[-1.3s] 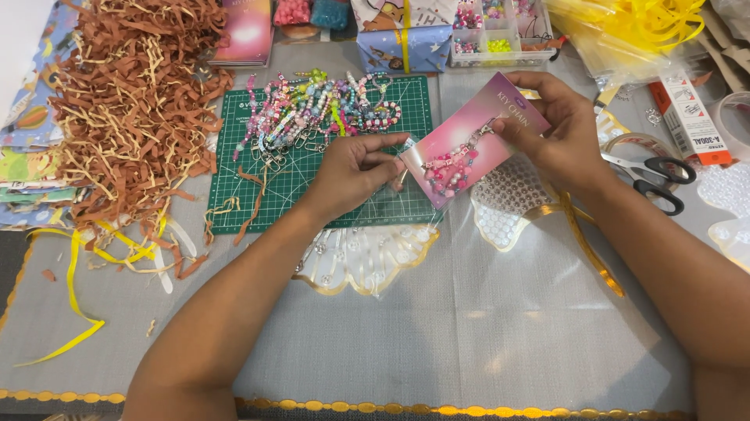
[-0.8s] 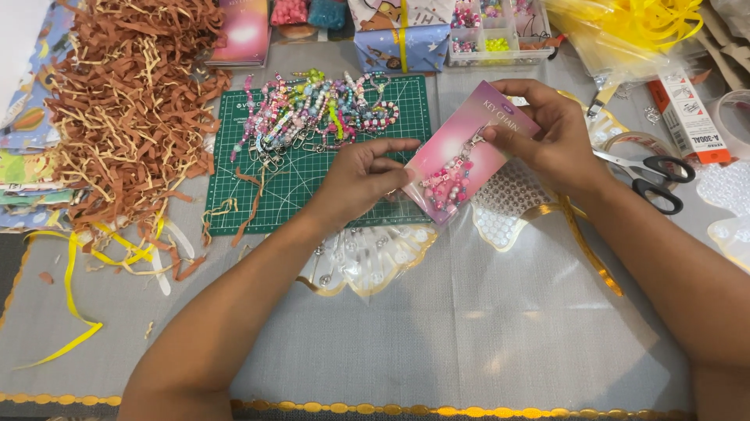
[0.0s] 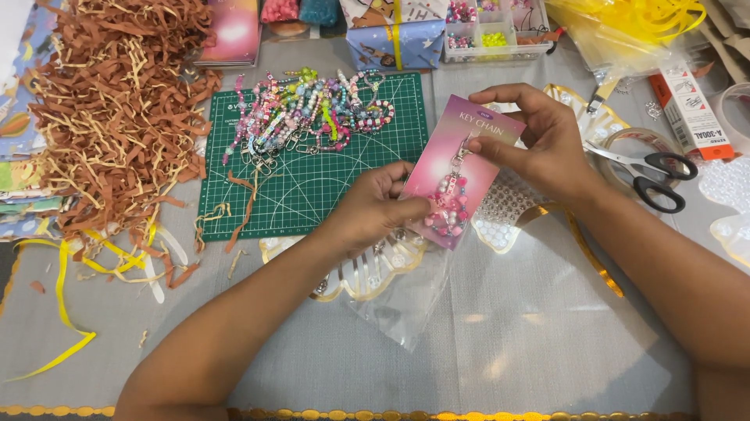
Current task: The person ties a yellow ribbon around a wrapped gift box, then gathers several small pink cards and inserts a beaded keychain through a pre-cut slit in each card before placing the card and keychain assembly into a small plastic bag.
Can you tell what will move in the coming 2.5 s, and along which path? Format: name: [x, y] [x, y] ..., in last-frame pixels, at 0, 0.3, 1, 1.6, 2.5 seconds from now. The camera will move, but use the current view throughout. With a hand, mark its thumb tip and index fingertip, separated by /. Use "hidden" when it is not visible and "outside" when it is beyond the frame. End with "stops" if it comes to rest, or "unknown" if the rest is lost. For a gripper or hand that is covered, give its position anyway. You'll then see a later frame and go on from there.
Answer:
pink card with beaded keychain: [462, 172] [461, 171] [461, 168] [445, 188] [442, 188]
small clear plastic bag: [401, 284] [403, 283] [424, 274] [425, 279] [437, 265]
left hand: [445, 216]/[445, 184] [435, 206]/[439, 179] [437, 193]/[442, 175] [425, 222]/[426, 161] [430, 196]/[421, 153]
right hand: [467, 146]/[472, 94] [471, 136]/[474, 92] [470, 134]/[475, 92] [448, 167]/[449, 106] [466, 138]/[458, 118]

